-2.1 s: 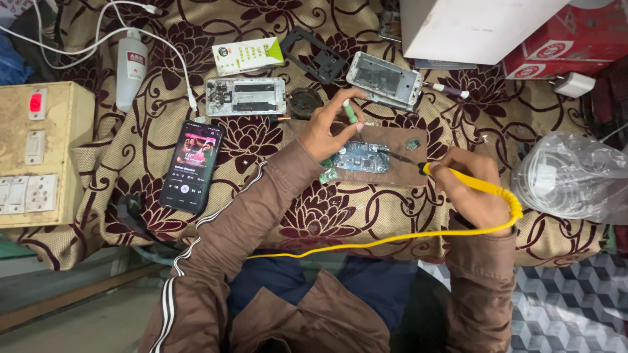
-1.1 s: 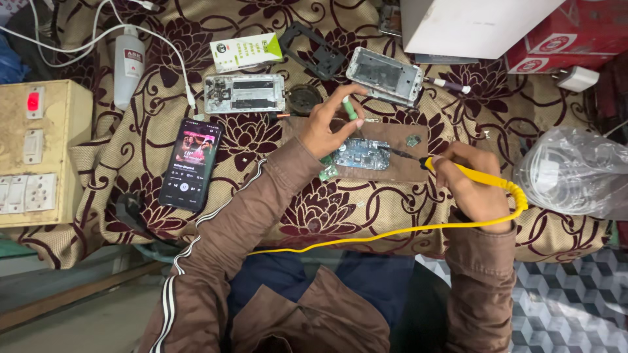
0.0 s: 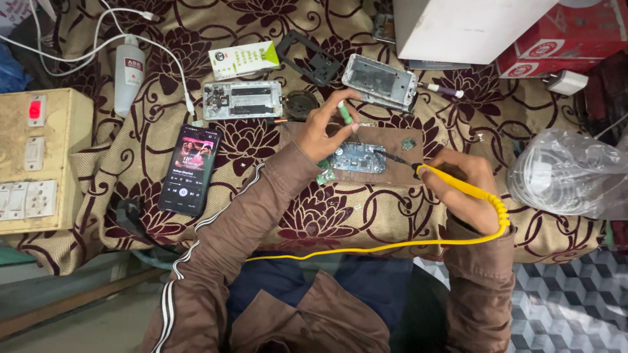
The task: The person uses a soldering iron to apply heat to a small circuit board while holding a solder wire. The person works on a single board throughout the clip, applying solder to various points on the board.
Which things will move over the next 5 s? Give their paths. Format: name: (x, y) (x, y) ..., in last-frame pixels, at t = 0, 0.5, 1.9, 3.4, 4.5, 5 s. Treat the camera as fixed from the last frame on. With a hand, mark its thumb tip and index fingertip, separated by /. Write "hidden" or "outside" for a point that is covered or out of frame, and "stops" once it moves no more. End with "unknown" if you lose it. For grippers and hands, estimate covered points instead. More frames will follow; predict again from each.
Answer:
yellow soldering iron: (427, 170) (432, 167) (431, 168) (427, 169) (423, 165) (416, 189)
right hand: (426, 177)/(429, 183) (436, 166)/(435, 178) (429, 167)/(434, 177) (425, 177)/(426, 179) (422, 168)/(423, 172) (413, 194)/(417, 187)

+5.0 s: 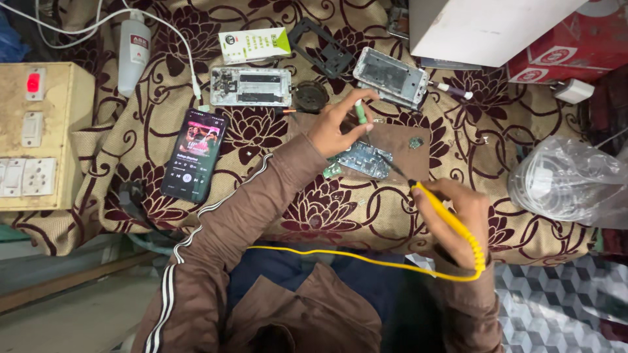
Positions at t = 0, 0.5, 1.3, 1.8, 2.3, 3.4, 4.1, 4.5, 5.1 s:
yellow soldering iron: (420, 187) (420, 190) (417, 190) (424, 175) (428, 175) (438, 174) (434, 180) (432, 189) (403, 199)
left hand: (370, 127)/(377, 97) (368, 128)/(375, 98) (370, 125)/(377, 96) (369, 125)/(376, 97) (371, 124)/(377, 97) (367, 125)/(371, 100) (366, 128)/(369, 111) (366, 130)/(371, 115) (363, 127)/(368, 108)
right hand: (417, 192)/(420, 186) (417, 191)/(418, 195) (415, 189)/(418, 192) (429, 170)/(426, 182) (432, 171)/(430, 183) (443, 174)/(441, 180) (438, 177)/(435, 183) (434, 186)/(436, 194) (405, 196)/(405, 198)

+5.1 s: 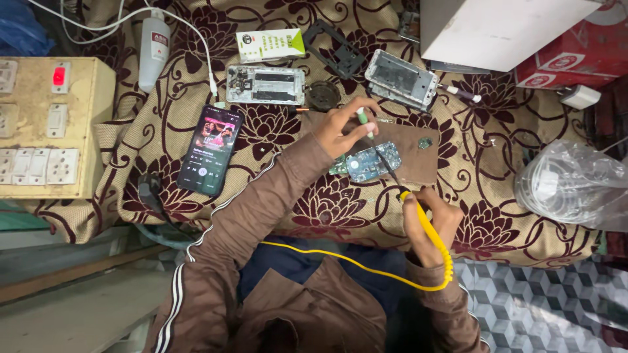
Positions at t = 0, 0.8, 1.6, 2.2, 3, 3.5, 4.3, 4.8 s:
left hand: (372, 127)/(377, 109) (373, 122)/(381, 104) (360, 139)/(375, 141) (364, 127)/(379, 109) (371, 131)/(377, 109) (366, 126)/(374, 107) (365, 129)/(369, 110) (367, 128)/(374, 109)

